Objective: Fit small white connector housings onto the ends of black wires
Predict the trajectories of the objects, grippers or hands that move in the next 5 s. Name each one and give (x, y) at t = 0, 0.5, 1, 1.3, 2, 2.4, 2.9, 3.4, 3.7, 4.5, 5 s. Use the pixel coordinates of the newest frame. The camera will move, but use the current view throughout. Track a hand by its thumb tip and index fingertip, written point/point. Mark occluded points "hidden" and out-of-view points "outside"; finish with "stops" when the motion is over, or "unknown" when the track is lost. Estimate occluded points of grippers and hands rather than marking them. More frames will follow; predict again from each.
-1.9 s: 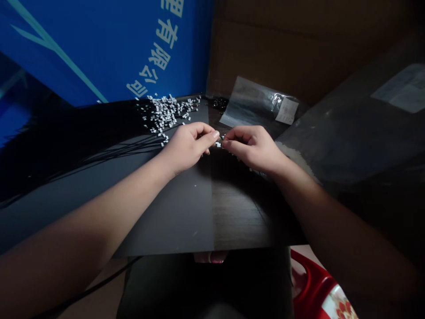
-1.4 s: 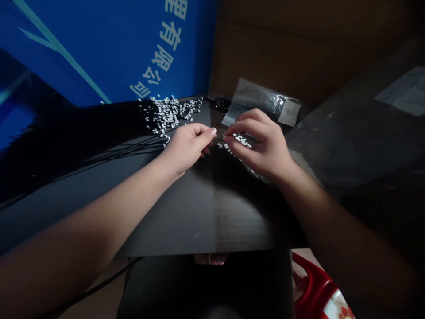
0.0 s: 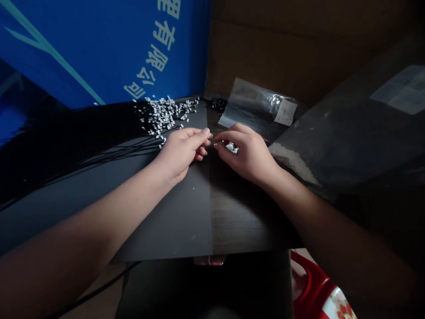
thin black wire: (238, 151) (239, 149) (265, 139) (248, 122) (253, 121) (254, 121) stops
small white connector housing: (211, 134) (210, 133) (214, 134) (217, 138) (219, 141) stops
left hand: (211, 130)/(210, 140) (213, 130)/(212, 138) (212, 133)/(211, 135) (218, 137)/(216, 141) (219, 142)/(218, 147) (221, 143)/(219, 148) stops
right hand: (219, 145)/(213, 143) (222, 142)/(219, 143) (216, 134)/(217, 137) (220, 132)/(222, 136) (222, 138)/(223, 142) (223, 138)/(225, 143) (223, 142)/(226, 144) stops

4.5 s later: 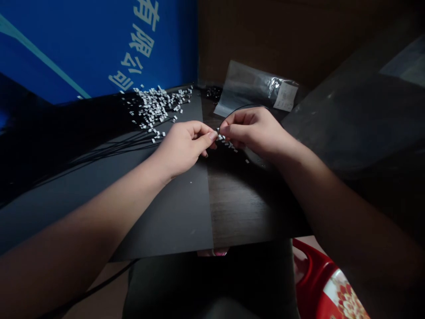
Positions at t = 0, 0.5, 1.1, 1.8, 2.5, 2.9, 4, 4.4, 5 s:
thin black wire: (255, 105) (254, 106) (251, 106) (246, 109) (228, 43) (245, 60) (265, 93) (264, 95) (264, 99)
small white connector housing: (217, 134) (216, 135) (214, 132) (208, 134) (198, 113) (211, 126) (218, 136) stops
left hand: (221, 135)/(216, 141) (219, 135)/(215, 141) (214, 133)/(213, 138) (208, 132)/(206, 137) (197, 112)/(193, 116) (214, 126)/(210, 129) (227, 138)/(214, 142) (217, 141)/(214, 145) (217, 140)/(215, 144)
right hand: (218, 133)/(223, 135) (218, 134)/(221, 136) (219, 131)/(220, 133) (210, 144)/(215, 144) (262, 58)/(268, 27) (222, 116)/(224, 122) (217, 134)/(225, 136) (215, 137)/(226, 136) (217, 138)/(226, 137)

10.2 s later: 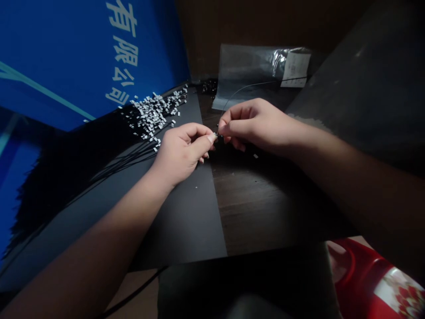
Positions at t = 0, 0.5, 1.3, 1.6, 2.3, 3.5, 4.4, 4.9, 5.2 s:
thin black wire: (258, 83) (254, 95) (246, 128) (262, 114) (248, 76) (256, 67) (248, 84) (249, 76) (251, 75)
small white connector housing: (215, 136) (214, 135) (211, 132) (209, 129) (214, 134) stops
left hand: (217, 138)/(213, 142) (212, 134)/(208, 138) (211, 134)/(207, 139) (210, 130)/(208, 133) (215, 136)/(213, 139) (211, 132)/(210, 135) (212, 138)/(214, 141) (212, 136)/(212, 138) (211, 135)/(212, 138)
right hand: (213, 136)/(223, 133) (223, 130)/(222, 126) (218, 134)/(218, 135) (210, 129)/(218, 134) (210, 133)/(222, 131) (205, 130)/(218, 131) (213, 138)/(223, 132) (211, 136)/(221, 132) (210, 136)/(222, 132)

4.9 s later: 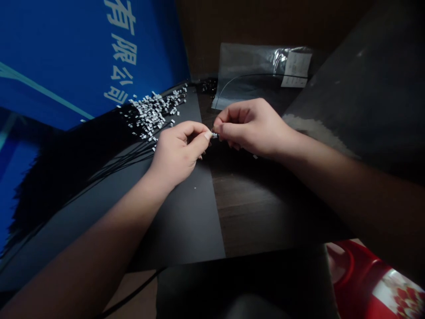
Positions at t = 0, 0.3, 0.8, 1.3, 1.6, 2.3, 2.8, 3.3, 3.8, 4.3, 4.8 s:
thin black wire: (249, 75) (250, 75) (248, 87) (248, 95) (249, 95) (249, 99) (248, 93) (251, 101) (247, 124) (245, 127) (241, 130)
right hand: (210, 137)/(220, 132) (210, 136)/(221, 133) (211, 135)/(218, 135) (212, 134)/(222, 130) (211, 130)/(223, 130) (211, 128)/(224, 130) (208, 129)/(223, 129) (215, 123)/(222, 126) (215, 133)/(212, 135) (217, 134)/(214, 136) (218, 136)/(214, 137)

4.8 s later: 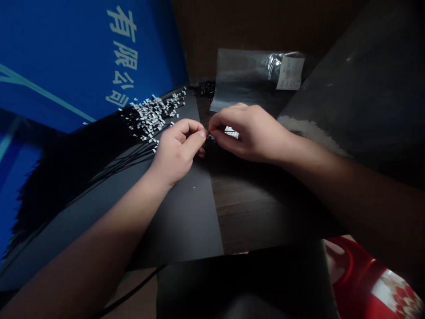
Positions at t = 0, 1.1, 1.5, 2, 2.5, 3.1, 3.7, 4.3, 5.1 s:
left hand: (206, 134)/(204, 137) (208, 137)/(205, 131) (210, 137)/(205, 132) (208, 129)/(205, 131) (211, 125)/(202, 131) (213, 125)/(204, 133) (213, 126)/(205, 133) (214, 131)/(205, 136) (207, 132)/(206, 137)
right hand: (216, 137)/(212, 138) (218, 131)/(212, 130) (218, 131)/(212, 131) (217, 129)/(211, 130) (217, 133)/(213, 134) (217, 137)/(213, 139) (216, 138)/(214, 141) (216, 141)/(211, 139) (216, 138)/(214, 137)

